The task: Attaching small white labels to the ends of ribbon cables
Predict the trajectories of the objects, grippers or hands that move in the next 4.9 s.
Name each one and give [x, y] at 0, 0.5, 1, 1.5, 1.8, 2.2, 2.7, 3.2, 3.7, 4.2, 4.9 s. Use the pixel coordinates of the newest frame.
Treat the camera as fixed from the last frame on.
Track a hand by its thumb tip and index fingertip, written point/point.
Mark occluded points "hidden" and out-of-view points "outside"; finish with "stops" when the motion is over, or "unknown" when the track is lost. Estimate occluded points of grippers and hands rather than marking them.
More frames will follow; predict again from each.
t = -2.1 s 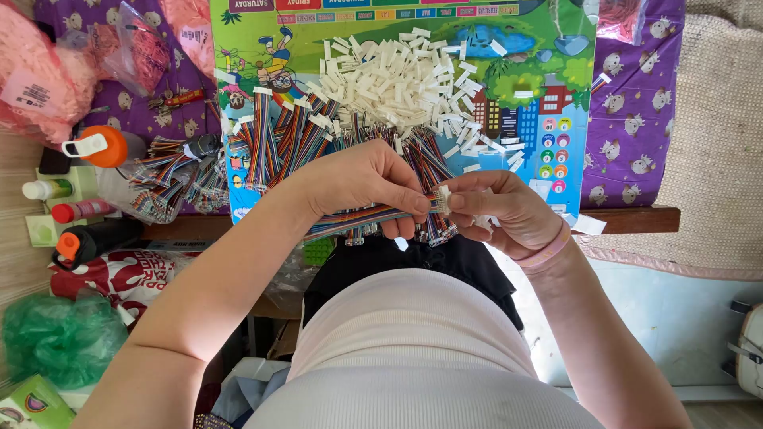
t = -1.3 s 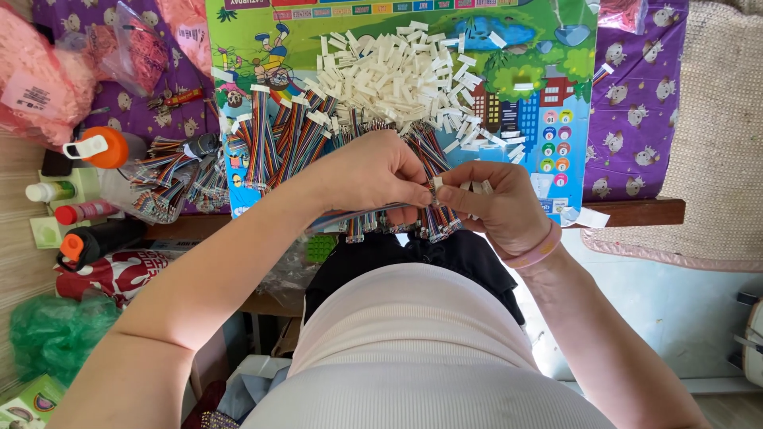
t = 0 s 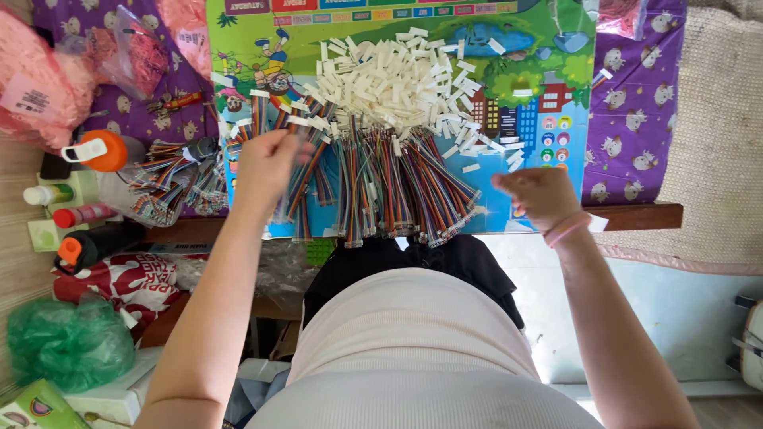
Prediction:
rainbow ribbon cable: hidden [440, 177] [447, 147] [452, 130] [430, 152] [422, 195] [412, 214] [412, 224] [408, 222] [408, 222] [397, 235]
handful of small white labels: [478, 202] [485, 214] [491, 225] [487, 206] [490, 206] [495, 207] [480, 207] [475, 208] [473, 214] [472, 217] [471, 202]
left hand: [296, 140]/[306, 141] [403, 177]/[410, 171] [450, 166]/[455, 170] [464, 184]/[470, 181] [442, 146]/[451, 148] [456, 155]/[462, 155] [447, 183]/[453, 186] [449, 194]/[454, 195] [449, 188]/[452, 192] [444, 191]/[452, 194] [445, 221]/[448, 220]
right hand: [493, 177]/[498, 185] [460, 188]/[465, 182] [456, 198]/[458, 207] [456, 209]/[457, 216] [448, 219]/[445, 222] [479, 157]/[460, 168] [459, 160]/[452, 167] [455, 165]/[448, 176] [459, 165]/[453, 174] [457, 166]/[452, 182] [450, 182]/[440, 171]

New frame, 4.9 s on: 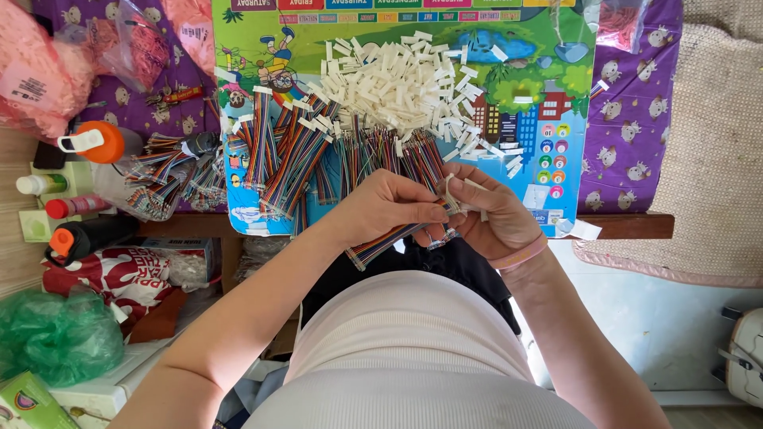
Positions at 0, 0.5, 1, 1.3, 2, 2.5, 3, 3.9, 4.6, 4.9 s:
rainbow ribbon cable: [397, 234] [390, 227] [373, 224] [371, 222] [369, 225] [371, 226] [377, 230] [379, 219] [389, 217] [388, 213]
handful of small white labels: [472, 203] [472, 212] [477, 224] [479, 226] [481, 221] [476, 220] [474, 209] stops
left hand: [446, 219]/[449, 219] [439, 217]/[443, 219] [428, 227]/[429, 226] [430, 221]/[430, 222] [429, 224]/[434, 224] [427, 223]/[432, 223] [426, 215]/[429, 221] [427, 214]/[432, 221] [425, 192]/[432, 206] [419, 211]/[422, 226]
right hand: [452, 182]/[442, 171] [448, 207]/[436, 195] [448, 210]/[442, 203] [450, 211]/[443, 205] [448, 220]/[443, 210] [442, 216]/[438, 205] [439, 209]/[439, 202] stops

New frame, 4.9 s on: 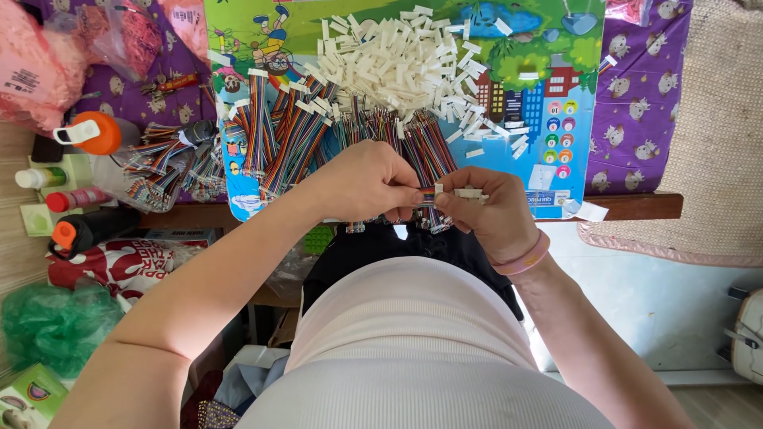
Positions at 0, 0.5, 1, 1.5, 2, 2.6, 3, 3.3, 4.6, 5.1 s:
rainbow ribbon cable: [381, 200] [389, 187] [335, 178] [266, 149] stops
rainbow ribbon cable: hidden hidden hidden [446, 163] [432, 135] [422, 122] [422, 134] [417, 188] [414, 208] [398, 200]
handful of small white labels: [470, 194] [472, 190] [475, 200] hidden hidden hidden hidden [498, 204] [478, 193] [476, 188]
left hand: [416, 198]/[420, 213] [417, 189]/[409, 204] [378, 167]/[385, 172] [349, 137]/[343, 111] [450, 154]/[435, 178] [450, 156]/[456, 151] [425, 116]/[436, 117] [446, 140]/[453, 149] [457, 182]/[457, 182] [437, 179]/[446, 180]
right hand: [437, 197]/[437, 191] [437, 188]/[438, 182] [449, 166]/[448, 171] [460, 196]/[469, 194] [453, 198]/[446, 201] [445, 193]/[445, 200] [441, 206]/[446, 217] [473, 148]/[457, 169] [461, 144]/[456, 166] [470, 147]/[438, 142]

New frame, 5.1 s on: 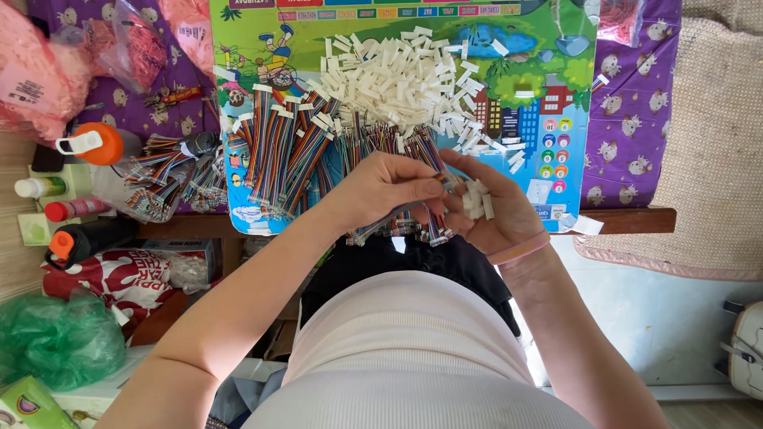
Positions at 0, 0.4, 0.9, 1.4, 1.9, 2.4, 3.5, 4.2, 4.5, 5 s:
rainbow ribbon cable: [399, 211] [398, 214] [396, 221] [370, 196] [383, 222] [373, 219] [368, 216] [365, 220] stops
handful of small white labels: [476, 200] [473, 196] [468, 208] [477, 205] [466, 208] [478, 224] [481, 232] [478, 236] [480, 236] [464, 208]
left hand: [439, 191]/[447, 191] [439, 196]/[445, 202] [441, 205]/[443, 210] [411, 172]/[417, 173] [435, 214]/[439, 215] [429, 215]/[429, 219] [425, 213]/[427, 219] [421, 217]/[427, 221] [421, 219]/[429, 222] [421, 212]/[424, 220]
right hand: [469, 160]/[438, 155] [481, 163]/[450, 160] [452, 180]/[439, 167] [467, 188]/[459, 170] [448, 194]/[438, 174] [449, 204]/[437, 194] [447, 206]/[437, 194] [440, 213]/[434, 207] [439, 212]/[434, 204] [430, 206]/[430, 202]

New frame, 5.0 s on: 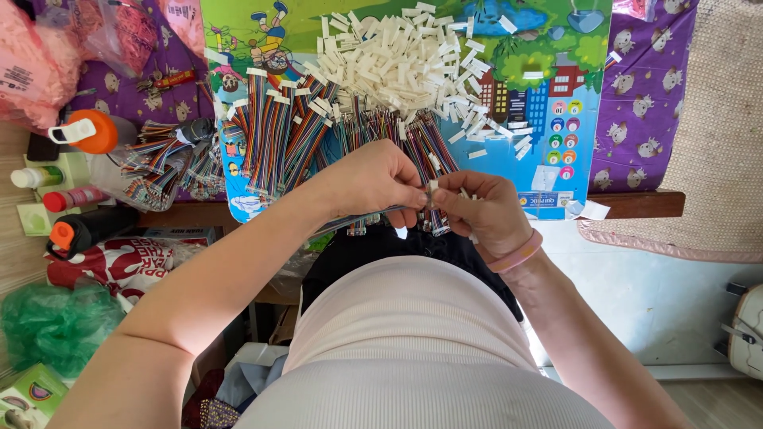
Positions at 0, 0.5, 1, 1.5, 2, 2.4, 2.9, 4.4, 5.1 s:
rainbow ribbon cable: [367, 216] [371, 211] [395, 189] [292, 144] stops
rainbow ribbon cable: hidden hidden hidden [450, 163] [448, 166] [432, 130] [413, 148] [400, 213] [396, 206]
handful of small white labels: [467, 197] [463, 198] [462, 221] [479, 216] [495, 212] hidden hidden [473, 200] [468, 205]
left hand: [422, 202]/[426, 210] [414, 202]/[416, 218] [420, 188]/[411, 207] [306, 108]/[312, 107] [438, 175]/[438, 179] [464, 175]/[468, 168] [398, 86]/[411, 85] [449, 180]/[454, 186] [443, 175]/[445, 179]
right hand: [432, 195]/[432, 190] [428, 200]/[427, 193] [430, 185]/[430, 182] [470, 188]/[475, 191] [466, 193]/[481, 201] [453, 195]/[456, 206] [437, 216]/[442, 224] [457, 153]/[448, 163] [462, 157]/[448, 172]

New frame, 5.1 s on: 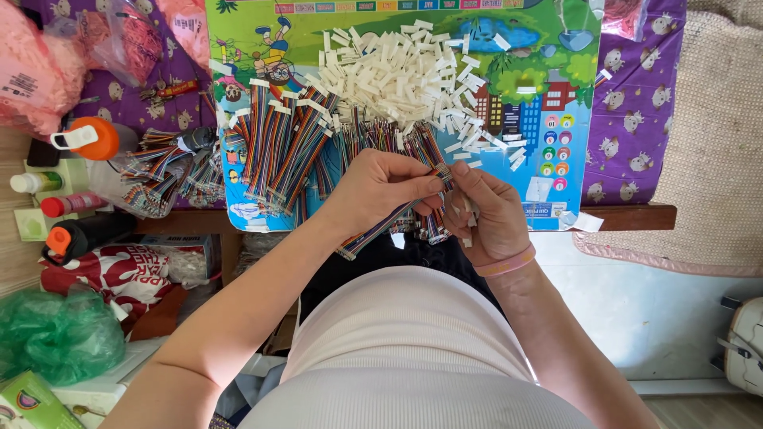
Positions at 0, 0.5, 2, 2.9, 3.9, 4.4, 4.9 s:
rainbow ribbon cable: [396, 214] [398, 215] [380, 229] [375, 230] [367, 229] stops
handful of small white labels: [465, 214] [463, 217] [465, 202] [466, 206] [474, 228] [472, 229] [475, 223]
left hand: [441, 184]/[443, 188] [437, 186]/[442, 185] [430, 215]/[432, 213] [431, 223]/[431, 220] [428, 232]/[431, 231] stops
right hand: [460, 168]/[446, 182] [459, 171]/[446, 182] [451, 189]/[429, 162] [437, 208]/[429, 189] [445, 215]/[433, 199] [445, 217]/[432, 199] [442, 221]/[434, 208]

